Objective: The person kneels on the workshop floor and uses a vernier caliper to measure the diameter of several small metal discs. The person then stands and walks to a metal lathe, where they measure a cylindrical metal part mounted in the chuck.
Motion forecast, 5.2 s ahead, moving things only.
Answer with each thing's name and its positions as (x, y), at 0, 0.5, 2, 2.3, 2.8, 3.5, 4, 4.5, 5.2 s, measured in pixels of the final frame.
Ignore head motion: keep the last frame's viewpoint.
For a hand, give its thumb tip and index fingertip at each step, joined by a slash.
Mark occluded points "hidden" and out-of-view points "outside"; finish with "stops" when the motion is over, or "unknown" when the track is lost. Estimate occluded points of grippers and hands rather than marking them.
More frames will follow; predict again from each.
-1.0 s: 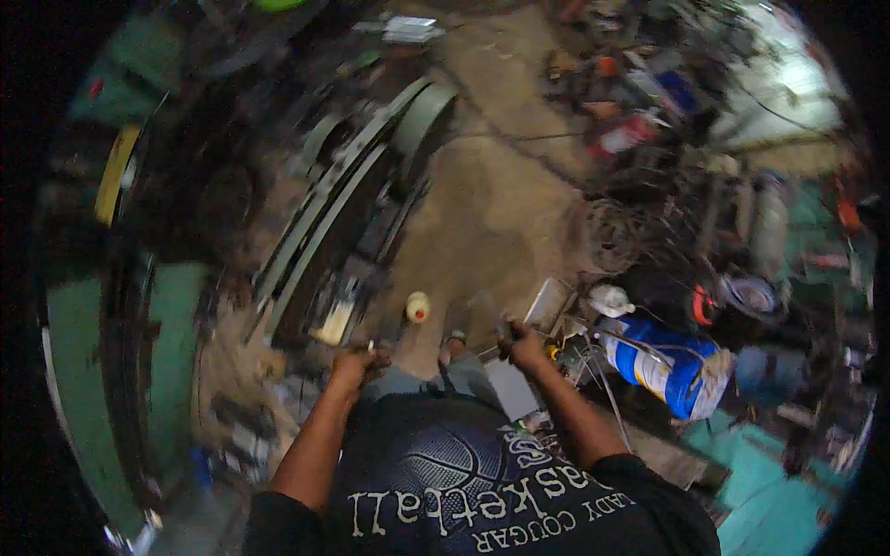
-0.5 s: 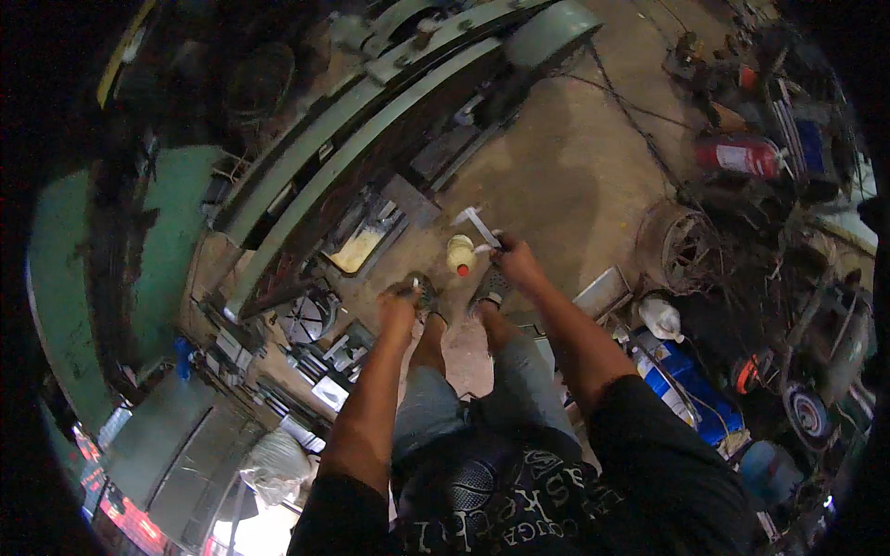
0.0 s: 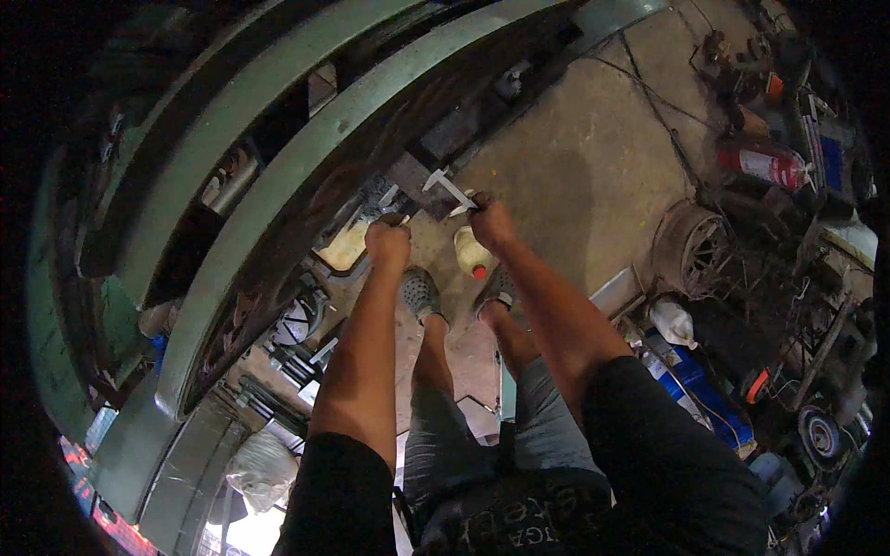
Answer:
silver vernier caliper: (453, 192) (453, 191) (453, 191) (454, 192) (454, 192) (452, 195) (451, 194) (453, 193) (477, 181)
small white marking stick: (406, 220) (417, 202) (417, 198) (412, 205) (404, 217) (407, 228) (409, 235) (400, 263) hidden
left hand: (406, 230)/(402, 219) (420, 207)/(416, 202) (417, 201)/(411, 196) (389, 222)/(381, 225) (405, 222)/(400, 222) (402, 287)/(398, 285) (411, 243)/(407, 240) (401, 268)/(398, 267) (396, 279)/(393, 276)
right hand: (470, 212)/(468, 205) (470, 214)/(470, 204) (470, 212)/(469, 203) (469, 212)/(470, 203) (472, 212)/(470, 200) (470, 215)/(469, 204) (471, 214)/(470, 204) (473, 217)/(473, 205) (493, 205)/(493, 190)

